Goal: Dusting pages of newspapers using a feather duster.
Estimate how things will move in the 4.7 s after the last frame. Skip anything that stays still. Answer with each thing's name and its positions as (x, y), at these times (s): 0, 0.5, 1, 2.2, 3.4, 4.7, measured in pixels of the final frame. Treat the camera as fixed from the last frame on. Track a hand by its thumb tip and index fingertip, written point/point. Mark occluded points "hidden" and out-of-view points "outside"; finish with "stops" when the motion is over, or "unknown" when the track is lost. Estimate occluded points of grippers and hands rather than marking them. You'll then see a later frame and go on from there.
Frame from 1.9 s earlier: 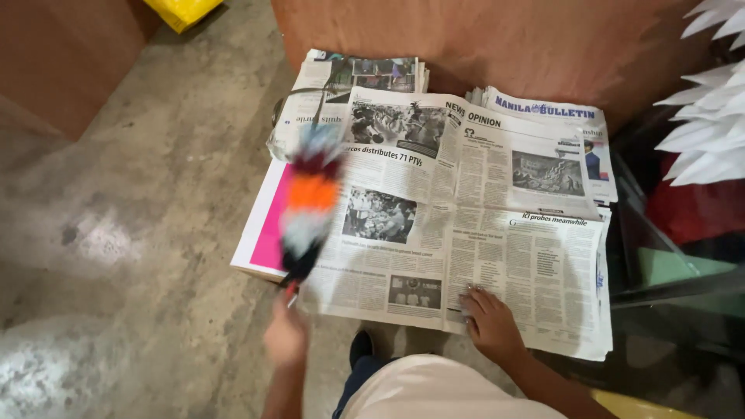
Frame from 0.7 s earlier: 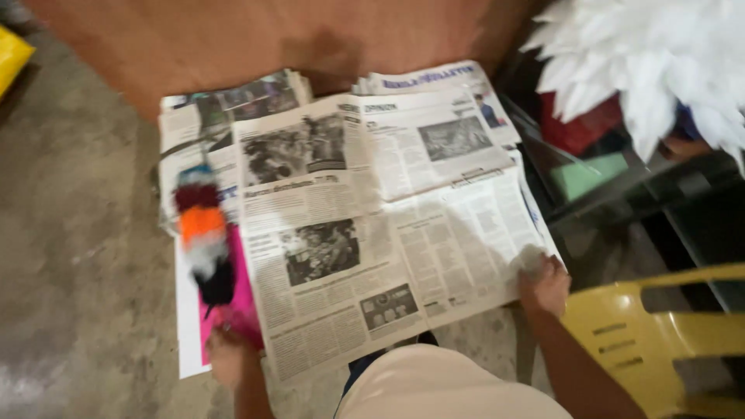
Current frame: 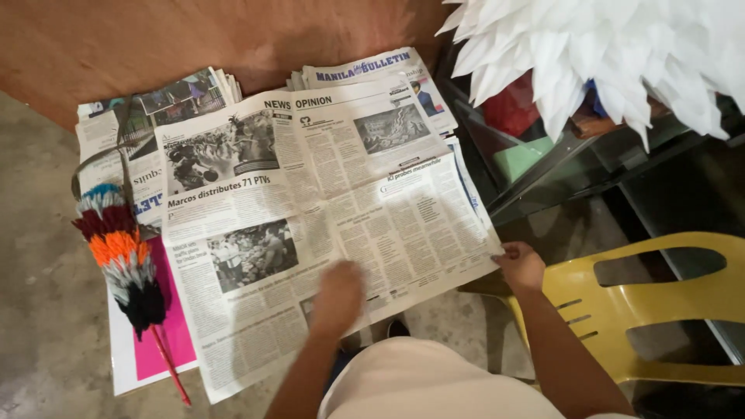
left hand: (358, 289)/(356, 274) (413, 307)/(416, 279) (419, 310)/(420, 282) (449, 220)/(439, 223) (454, 232)/(445, 234) (363, 232)/(362, 232)
right hand: (495, 258)/(504, 249) (499, 261)/(497, 251) (493, 254)/(499, 252) (448, 258)/(452, 253) (442, 262)/(446, 256) (456, 179)/(462, 178)

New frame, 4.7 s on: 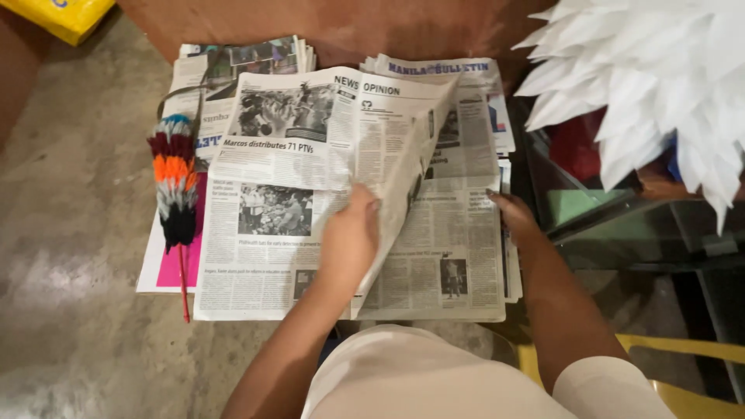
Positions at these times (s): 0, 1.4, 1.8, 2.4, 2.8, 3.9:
left hand: (372, 206)/(372, 206) (211, 298)/(216, 299) (217, 291)/(214, 295) (214, 291)/(212, 280) (385, 305)/(382, 266) (215, 315)/(208, 313)
right hand: (489, 193)/(497, 196) (449, 143)/(452, 138) (490, 174)/(488, 168) (485, 183)/(514, 163) (391, 295)/(390, 262) (432, 320)/(415, 292)

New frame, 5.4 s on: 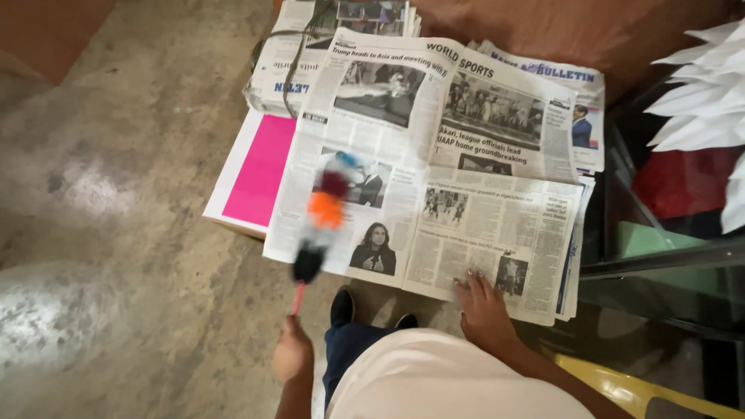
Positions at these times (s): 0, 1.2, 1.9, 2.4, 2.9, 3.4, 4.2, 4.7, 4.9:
multicolored feather duster with red handle: (318, 235) (393, 126) (336, 80) (470, 126) (546, 150) (557, 165) (555, 264) (598, 240) (485, 191)
left hand: (298, 323)/(296, 324) (336, 196)/(334, 199) (321, 176)/(328, 174) (441, 243)/(451, 219) (426, 278)/(440, 241) (411, 292)/(439, 239) (425, 291)/(437, 232) (428, 292)/(439, 232) (482, 283)/(471, 257)
right hand: (468, 315)/(459, 282) (471, 311)/(461, 284) (445, 286)/(453, 260) (459, 229)/(462, 221) (533, 247)/(548, 210) (545, 262)/(557, 230) (554, 350)/(535, 335) (568, 350)/(582, 326) (496, 307)/(499, 278)

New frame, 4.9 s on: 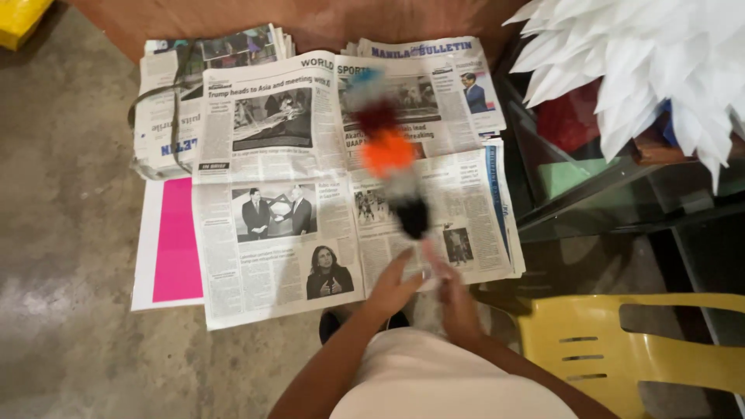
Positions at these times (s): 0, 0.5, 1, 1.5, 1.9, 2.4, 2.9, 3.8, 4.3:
multicolored feather duster with red handle: (400, 186) (189, 235) (158, 243) (160, 251) stops
open broadsheet newspaper: (348, 173) (348, 173) (348, 173) (343, 175) (351, 170) (354, 173) (353, 181) (337, 182) (331, 183)
left hand: (423, 276)/(410, 251) (197, 310)/(190, 312) (157, 311)/(150, 309) (388, 259)/(394, 250) (454, 200)/(446, 201) (427, 187)/(428, 187) (277, 226)/(284, 231) (196, 264)/(190, 248) (201, 269)/(198, 258)
right hand: (442, 293)/(437, 265) (472, 254)/(478, 235) (486, 250)/(505, 240) (490, 245)/(497, 242) (454, 230)/(458, 225) (488, 204)/(494, 195) (479, 172)/(488, 170) (479, 148)/(480, 143) (483, 146)/(481, 136)

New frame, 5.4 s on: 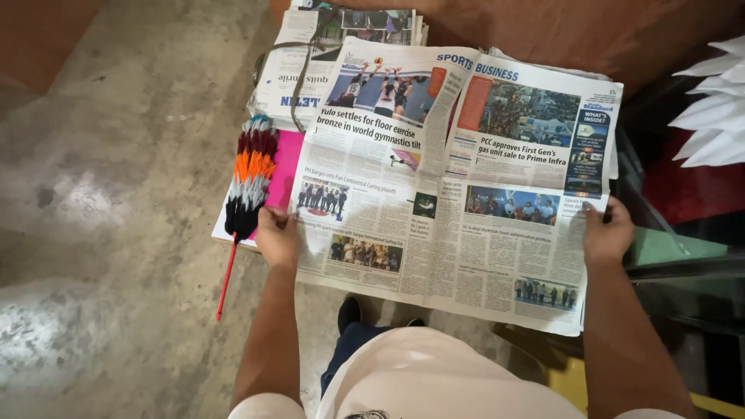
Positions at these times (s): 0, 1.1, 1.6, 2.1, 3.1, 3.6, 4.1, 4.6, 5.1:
multicolored feather duster with red handle: (247, 192) (247, 192) (406, 247) (383, 268) (373, 121) (412, 113) (510, 156) (580, 159) (561, 210)
left hand: (291, 220)/(283, 217) (256, 271)/(232, 268) (353, 328)/(349, 323) (342, 356)/(339, 344) (324, 207)/(321, 193) (382, 206)/(392, 192) (440, 278)/(455, 249) stops
right hand: (590, 210)/(597, 200) (597, 205)/(623, 189) (458, 287)/(457, 258) (459, 286)/(456, 256) (455, 286)/(451, 259) (436, 235)/(436, 215) (509, 232)/(517, 216) (553, 244)/(557, 228) (552, 301)/(555, 280)

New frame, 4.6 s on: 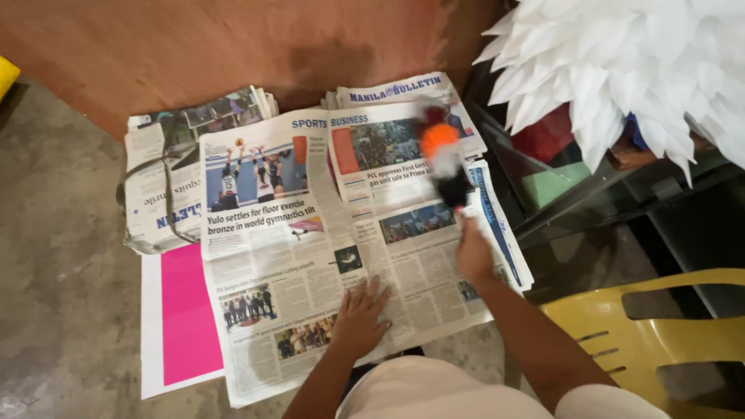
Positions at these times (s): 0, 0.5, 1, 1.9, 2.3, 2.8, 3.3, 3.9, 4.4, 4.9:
multicolored feather duster with red handle: (447, 163) (455, 210) (431, 311) (245, 295) (159, 347) (168, 351) stops
open broadsheet newspaper: (354, 227) (354, 227) (354, 227) (354, 227) (354, 227) (332, 227) (347, 232) (348, 232) (340, 228) (342, 237)
left hand: (387, 322)/(385, 289) (389, 326)/(387, 290) (386, 325)/(371, 288) (313, 332)/(306, 325) (179, 397)/(159, 401) (371, 299)/(368, 281) (463, 250)/(454, 256) (467, 256)/(460, 255) (456, 258)/(452, 259) (359, 273)/(355, 269)
right hand: (464, 242)/(461, 227) (488, 291)/(481, 272) (506, 363)/(492, 338) (428, 311)/(420, 289) (511, 289)/(518, 286) (493, 285)/(497, 283) (460, 289)/(468, 284) (466, 290)/(476, 285) (467, 250)/(475, 240) (469, 209)/(474, 208)

